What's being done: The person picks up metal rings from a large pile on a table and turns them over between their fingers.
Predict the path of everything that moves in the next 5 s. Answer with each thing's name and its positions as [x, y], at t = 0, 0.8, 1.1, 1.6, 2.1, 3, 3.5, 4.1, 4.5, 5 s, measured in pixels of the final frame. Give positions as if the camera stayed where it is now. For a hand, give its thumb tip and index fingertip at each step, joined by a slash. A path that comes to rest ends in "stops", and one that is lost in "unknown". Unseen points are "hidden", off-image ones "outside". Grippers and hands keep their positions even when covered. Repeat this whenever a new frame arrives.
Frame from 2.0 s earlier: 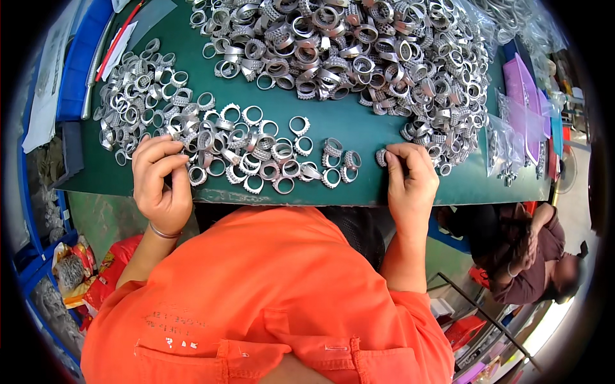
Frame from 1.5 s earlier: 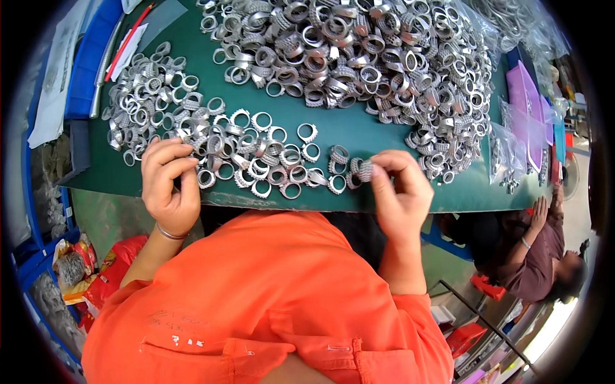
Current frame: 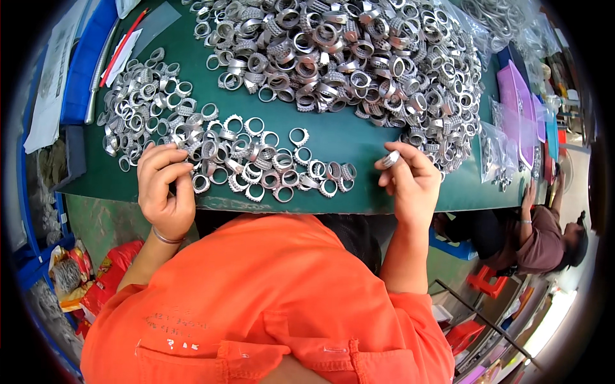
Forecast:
textured silver ring: [390, 159] [324, 155] [324, 155] [324, 155] hidden hidden hidden hidden hidden hidden
textured silver ring: hidden hidden [416, 109] [385, 150] [324, 154] stops
textured silver ring: hidden hidden hidden hidden hidden [374, 159] [354, 162] [349, 165] stops
textured silver ring: hidden hidden hidden hidden hidden hidden hidden [427, 97] [416, 120] [416, 122]
right hand: [395, 156]/[389, 143] [361, 144]/[361, 133] [419, 111]/[427, 104] [387, 146]/[385, 135] [366, 157]/[370, 147] [369, 174]/[393, 154] [355, 173]/[361, 162] [432, 100]/[433, 87] [416, 116]/[411, 103] [417, 118]/[410, 101]

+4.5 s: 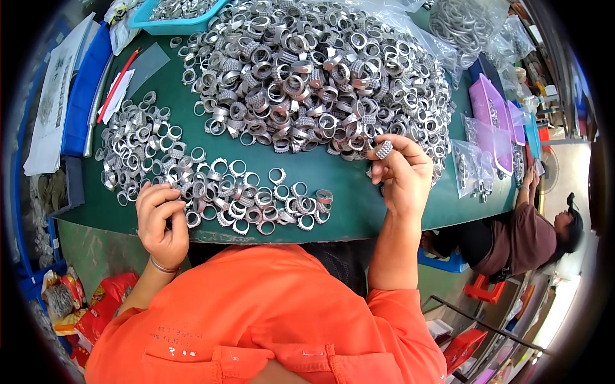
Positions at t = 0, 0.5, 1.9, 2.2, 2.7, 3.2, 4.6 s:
textured silver ring: [383, 150] [384, 152] [377, 113] [364, 75] hidden hidden hidden
textured silver ring: hidden hidden hidden hidden [299, 86] [288, 91] hidden
left hand: [175, 204]/[180, 204] [175, 204]/[179, 203] [173, 203]/[177, 204] [239, 126]/[241, 118] [286, 88]/[295, 77] [278, 85]/[282, 77] [194, 171]/[199, 166]
right hand: [384, 146]/[378, 135] [385, 148]/[377, 133] [375, 107]/[365, 101] [368, 82]/[364, 80] [319, 95]/[322, 87] [309, 115]/[318, 107] [277, 223]/[262, 202]

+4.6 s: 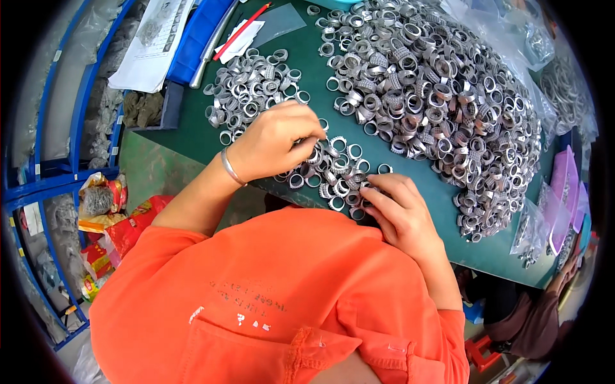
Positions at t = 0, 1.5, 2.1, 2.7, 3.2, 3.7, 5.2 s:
left hand: [312, 138]/[319, 136] [301, 128]/[308, 126] [348, 132]/[357, 129] [342, 107]/[349, 98] [345, 116]/[349, 113] [336, 116]/[336, 108] [314, 148]/[315, 145]
right hand: [367, 210]/[365, 189] [382, 210]/[392, 184] stops

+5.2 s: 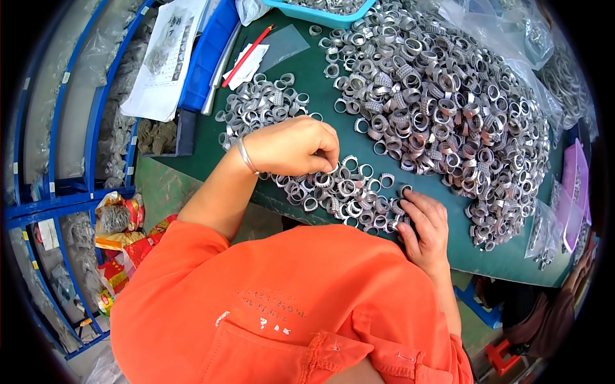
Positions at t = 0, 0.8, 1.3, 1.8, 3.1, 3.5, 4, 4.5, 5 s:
textured silver ring: hidden [350, 149] [351, 163] hidden hidden hidden hidden hidden hidden
left hand: [326, 170]/[326, 168] [351, 143]/[354, 141] [338, 151]/[348, 151] [350, 127]/[344, 123] [360, 126]/[363, 121] [332, 164]/[343, 166] [365, 115]/[370, 107] [312, 140]/[321, 143] [336, 108]/[331, 100]

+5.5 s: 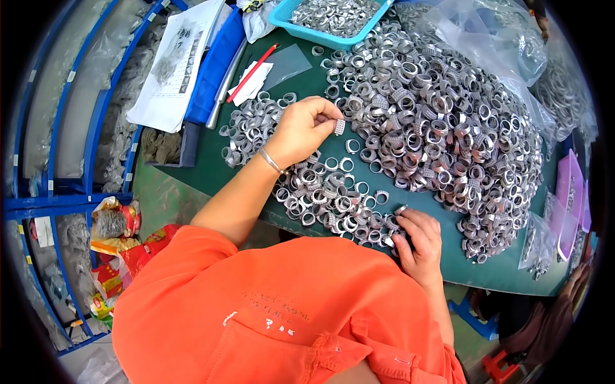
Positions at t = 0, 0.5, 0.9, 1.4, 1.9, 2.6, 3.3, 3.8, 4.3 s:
textured silver ring: [353, 146] [353, 146] [361, 152] [352, 163] hidden hidden hidden hidden hidden
textured silver ring: hidden hidden hidden hidden [350, 100] [331, 135] hidden hidden hidden
textured silver ring: hidden hidden hidden hidden hidden hidden [340, 110] [340, 126] hidden
left hand: [332, 125]/[335, 119] [316, 139]/[324, 137] [349, 161]/[351, 151] [346, 168]/[358, 153] [350, 105]/[347, 97] [323, 117]/[333, 116] [334, 112]/[333, 106] [336, 117]/[341, 115] [337, 111]/[337, 103]

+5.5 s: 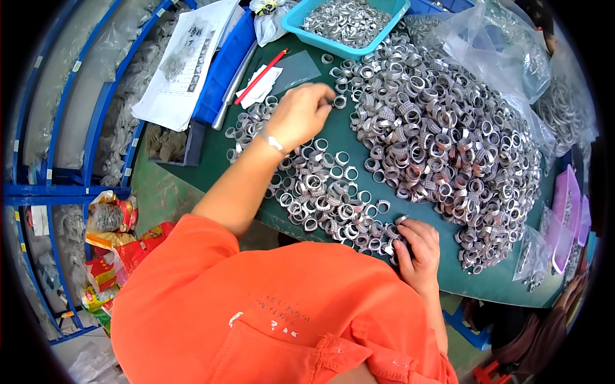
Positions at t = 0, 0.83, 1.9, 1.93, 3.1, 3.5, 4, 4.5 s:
textured silver ring: hidden hidden hidden hidden [337, 103] [344, 114] [352, 128] [342, 158]
left hand: [326, 109]/[329, 101] [315, 127]/[317, 122] [337, 96]/[336, 89] [337, 83]/[333, 76] [307, 150]/[314, 134] [333, 102]/[333, 94] [350, 126]/[354, 124] [329, 168]/[333, 166]

